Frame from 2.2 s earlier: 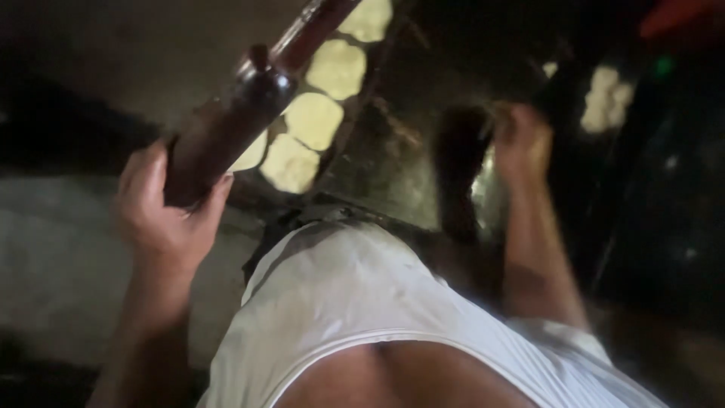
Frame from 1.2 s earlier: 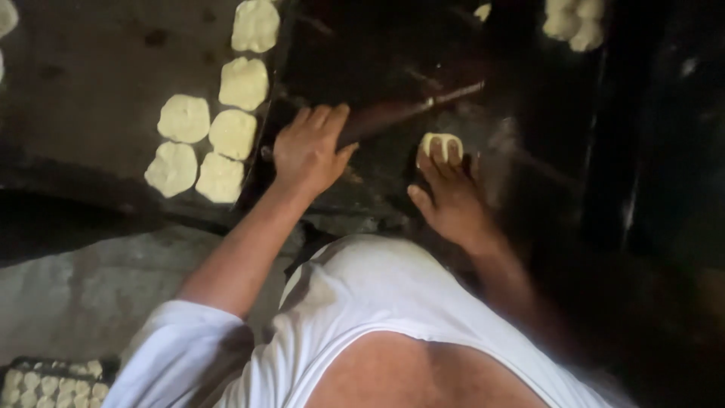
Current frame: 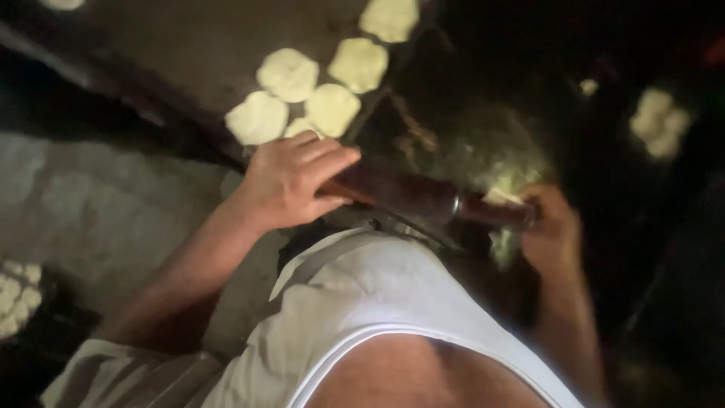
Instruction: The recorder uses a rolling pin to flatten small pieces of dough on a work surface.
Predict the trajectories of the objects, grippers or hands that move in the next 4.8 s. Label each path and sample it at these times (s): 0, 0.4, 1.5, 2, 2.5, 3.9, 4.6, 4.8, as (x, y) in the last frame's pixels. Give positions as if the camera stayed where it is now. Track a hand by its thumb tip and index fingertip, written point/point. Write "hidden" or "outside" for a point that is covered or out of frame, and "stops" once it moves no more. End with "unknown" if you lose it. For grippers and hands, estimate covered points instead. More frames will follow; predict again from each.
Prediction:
dark wooden rolling pin: (391, 190) (234, 106) (294, 95) (425, 124) (504, 180) (312, 161) (355, 134) (398, 108)
pale dough piece: (505, 195) (341, 16) (324, 14) stops
pale dough piece: hidden hidden (686, 129) (507, 187) (527, 173) outside outside outside
pale dough piece: hidden hidden hidden hidden hidden hidden (710, 132) (669, 129)
left hand: (347, 204)/(357, 157) (224, 152)/(176, 114) (278, 139)/(241, 97) (392, 154)/(386, 106) (476, 176)/(488, 140) (277, 188)/(262, 139) (320, 161)/(302, 117) (366, 139)/(353, 92)
right hand: (517, 198)/(521, 191) (370, 32)/(370, 28) (721, 119)/(718, 111) (503, 205)/(532, 161) (599, 207)/(602, 209) outside (715, 134)/(719, 130) (693, 144)/(700, 136)

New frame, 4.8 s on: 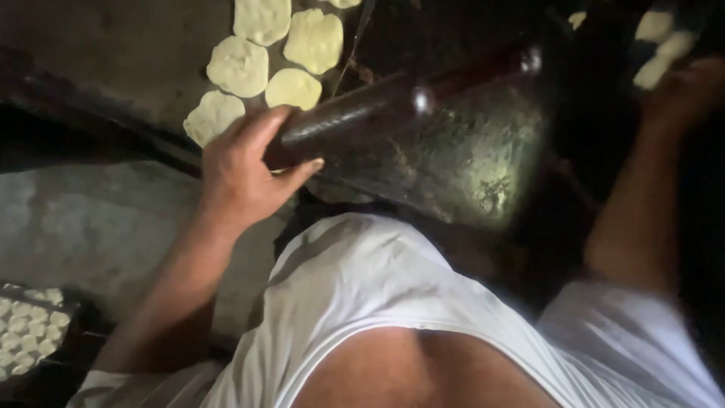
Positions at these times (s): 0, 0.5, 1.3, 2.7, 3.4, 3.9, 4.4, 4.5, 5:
dark wooden rolling pin: (346, 120) (403, 119) (423, 97) (332, 170) (239, 163) (300, 181) (396, 125) (423, 116) (486, 135)
pale dough piece: (651, 73) (621, 68) (496, 152) hidden outside stops
pale dough piece: hidden hidden hidden (608, 73) (608, 73) (648, 69) (501, 169) (503, 172) (488, 168)
left hand: (319, 157)/(294, 113) (366, 154)/(356, 104) (384, 127)/(381, 77) (287, 200)/(276, 147) (214, 197)/(179, 158) (264, 211)/(244, 164) (355, 164)/(341, 114) (380, 149)/(375, 98) (456, 132)/(459, 95)
right hand: (678, 85)/(685, 74) (635, 66)/(662, 52) (446, 194)/(470, 151) (450, 138)/(448, 129) (443, 9)/(423, 0) (645, 70)/(661, 57) (462, 200)/(492, 160) (452, 212)/(484, 168) (578, 140)/(574, 136)

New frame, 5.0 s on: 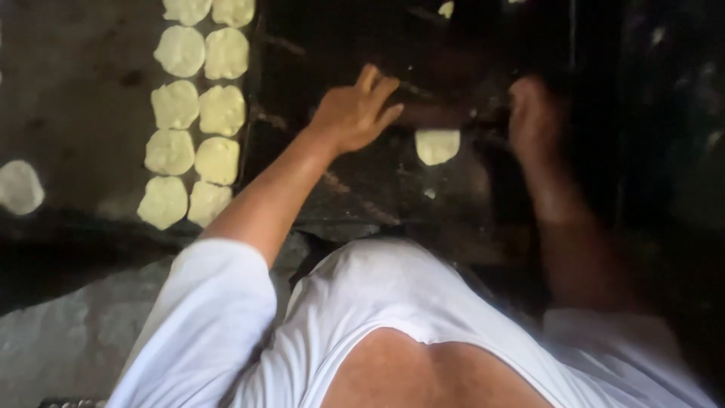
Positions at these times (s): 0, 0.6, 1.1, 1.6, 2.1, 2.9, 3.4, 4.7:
dark wooden rolling pin: (428, 116) (356, 210) (197, 208) (173, 232) (224, 200) (401, 144) (406, 160) (177, 241)
pale dough piece: (437, 145) (417, 156) (196, 31) outside stops
pale dough piece: outside outside outside outside (521, 21) (80, 200) stops
left hand: (395, 121)/(388, 88) (314, 221)/(333, 179) (185, 244)/(141, 210) (164, 273)/(127, 243) (208, 236)/(171, 202) (361, 162)/(360, 116) (366, 173)/(379, 129) (177, 284)/(135, 250)
right hand: (518, 92)/(515, 90) (429, 148)/(429, 132) (227, 13)/(226, 7) outside (556, 22)/(559, 6) (478, 176)/(478, 161) (496, 156)/(497, 152) (165, 168)/(150, 173)

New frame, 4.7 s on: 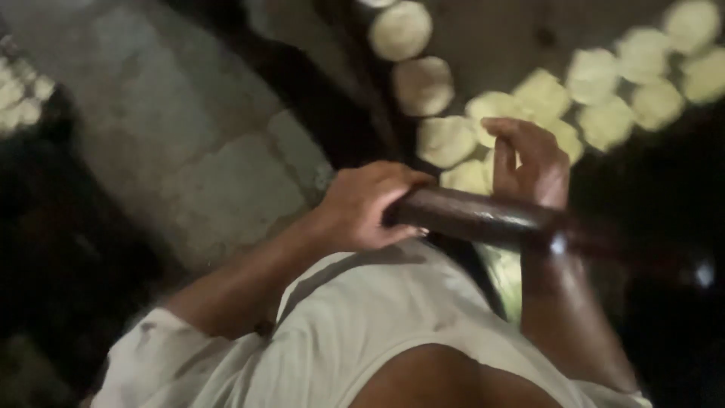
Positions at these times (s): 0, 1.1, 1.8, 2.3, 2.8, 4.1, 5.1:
dark wooden rolling pin: (476, 220) (537, 263) (514, 242) (523, 260) (573, 276) (397, 115) (367, 101)
small dough scrap: (712, 251) (712, 251) (679, 282) (657, 303) outside hidden hidden
left hand: (419, 231)/(430, 180) (496, 265)/(525, 228) (473, 262)/(481, 216) (490, 276)/(504, 235) (537, 286)/(560, 250) (390, 166)/(371, 130) (370, 153)/(358, 124)
right hand: (495, 136)/(483, 126) (654, 278)/(672, 272) (683, 230)/(689, 232) (681, 302)/(673, 297) outside (568, 159)/(623, 151) outside

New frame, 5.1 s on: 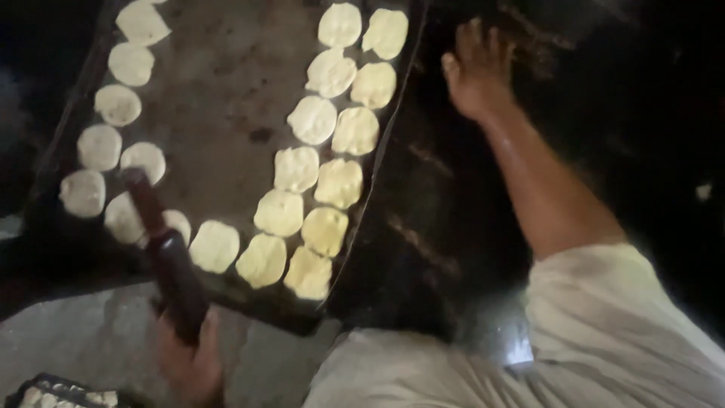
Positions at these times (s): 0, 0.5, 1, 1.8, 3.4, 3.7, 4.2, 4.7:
dark wooden rolling pin: (177, 281) (221, 271) (270, 259) (217, 282) (293, 269) (273, 279) (310, 287) (312, 291)

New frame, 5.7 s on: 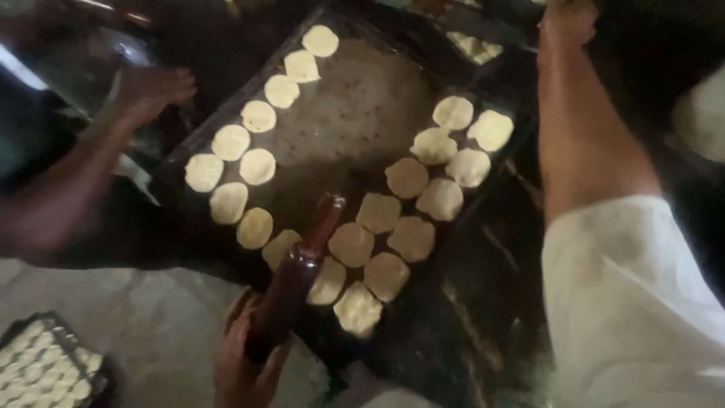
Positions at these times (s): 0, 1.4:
dark wooden rolling pin: (283, 297) (306, 260)
tray of dough balls: (481, 34) outside
left hand: (283, 337)/(264, 302) (310, 297)/(293, 255)
right hand: (555, 1)/(548, 13) outside

